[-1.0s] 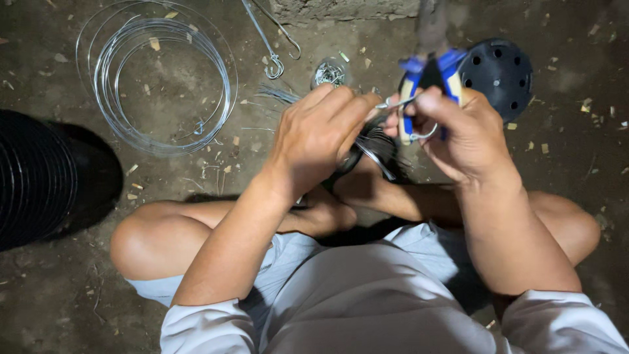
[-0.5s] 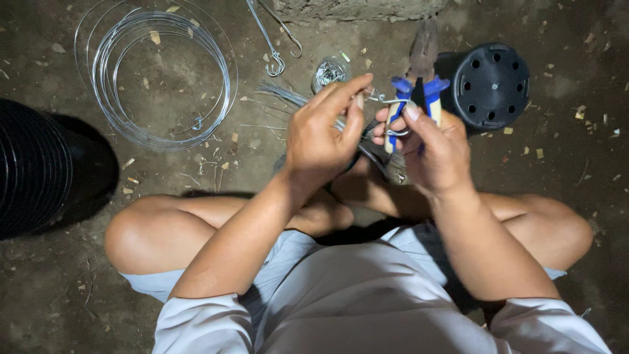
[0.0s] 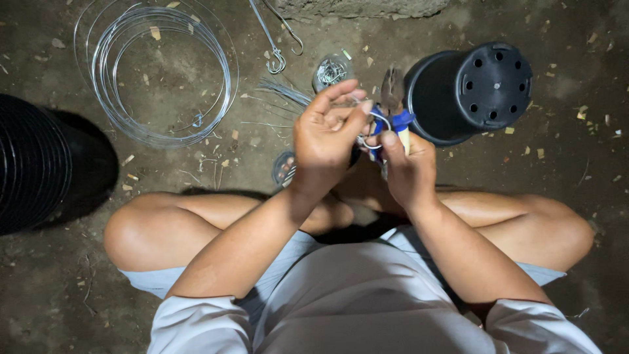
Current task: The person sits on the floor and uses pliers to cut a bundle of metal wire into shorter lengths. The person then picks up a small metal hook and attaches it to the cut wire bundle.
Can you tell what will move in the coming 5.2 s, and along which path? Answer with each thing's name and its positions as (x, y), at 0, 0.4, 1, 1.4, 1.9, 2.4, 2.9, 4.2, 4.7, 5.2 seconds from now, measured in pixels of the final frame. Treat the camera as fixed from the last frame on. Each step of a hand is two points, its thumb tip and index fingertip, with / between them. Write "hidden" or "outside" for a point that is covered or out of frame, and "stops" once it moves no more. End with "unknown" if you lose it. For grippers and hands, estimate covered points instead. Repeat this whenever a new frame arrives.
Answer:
pliers with blue and cream handles: (391, 116) (375, 81) (271, 74) (255, 83) (239, 83) (230, 87) (249, 107) hidden (427, 164) (449, 147)
small metal hook: (375, 126) (329, 164) (263, 180) (251, 183) (225, 186) (208, 189) (215, 189) (386, 137) (415, 103) (410, 94)
thin bundle of cut wires: hidden (321, 104) (252, 112) (242, 124) (229, 127) (222, 133) (230, 151) (481, 95) (440, 105) (438, 95)
left hand: (363, 110)/(354, 84) (327, 142)/(332, 121) (261, 157)/(250, 128) (249, 166)/(242, 139) (233, 170)/(250, 162) (229, 171)/(239, 169) (238, 172)/(245, 173) (421, 144)/(428, 139) (433, 112)/(437, 119) (433, 99)/(437, 107)
right hand: (389, 131)/(375, 134) (354, 119)/(372, 123) (261, 116)/(286, 113) (243, 123)/(269, 116) (227, 123)/(250, 118) (222, 123)/(244, 122) (251, 134)/(266, 137) (350, 193)/(346, 170) (422, 172)/(419, 182) (448, 156)/(437, 162)

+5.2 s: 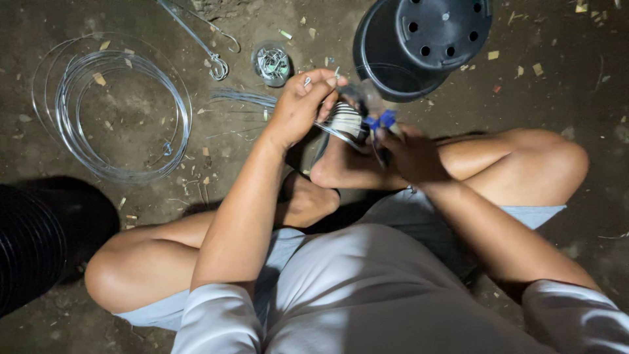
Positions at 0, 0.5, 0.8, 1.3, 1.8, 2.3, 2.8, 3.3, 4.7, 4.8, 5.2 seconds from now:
pliers with blue and cream handles: (380, 120) (472, 48) (421, 5) (408, 44) (386, 112) (384, 111) (383, 110) (385, 109) (458, 19) (460, 10) (453, 7)
small metal hook: (308, 84) (331, 101) (335, 93) (328, 97) (327, 97) (328, 96) (328, 96) (327, 94) (321, 92) (311, 97) (292, 109)
thin bundle of cut wires: (338, 72) (424, 64) (386, 47) (389, 52) (381, 52) (381, 57) (380, 57) (378, 58) (395, 49) (389, 46) (360, 39)
left hand: (333, 80)/(345, 85) (359, 104)/(368, 111) (359, 90)/(368, 94) (349, 95)/(357, 98) (348, 96)/(356, 102) (349, 98)/(355, 104) (349, 98)/(354, 105) (349, 99)/(355, 103) (352, 87)/(359, 89) (342, 93)/(350, 93) (320, 100)/(332, 102)
right hand: (381, 132)/(376, 140) (460, 57)/(436, 56) (427, 11)/(413, 25) (404, 53)/(396, 62) (386, 127)/(393, 129) (382, 127)/(384, 124) (381, 127)/(381, 120) (382, 124)/(387, 122) (456, 45)/(477, 33) (457, 38)/(479, 27) (399, 51)/(399, 43)

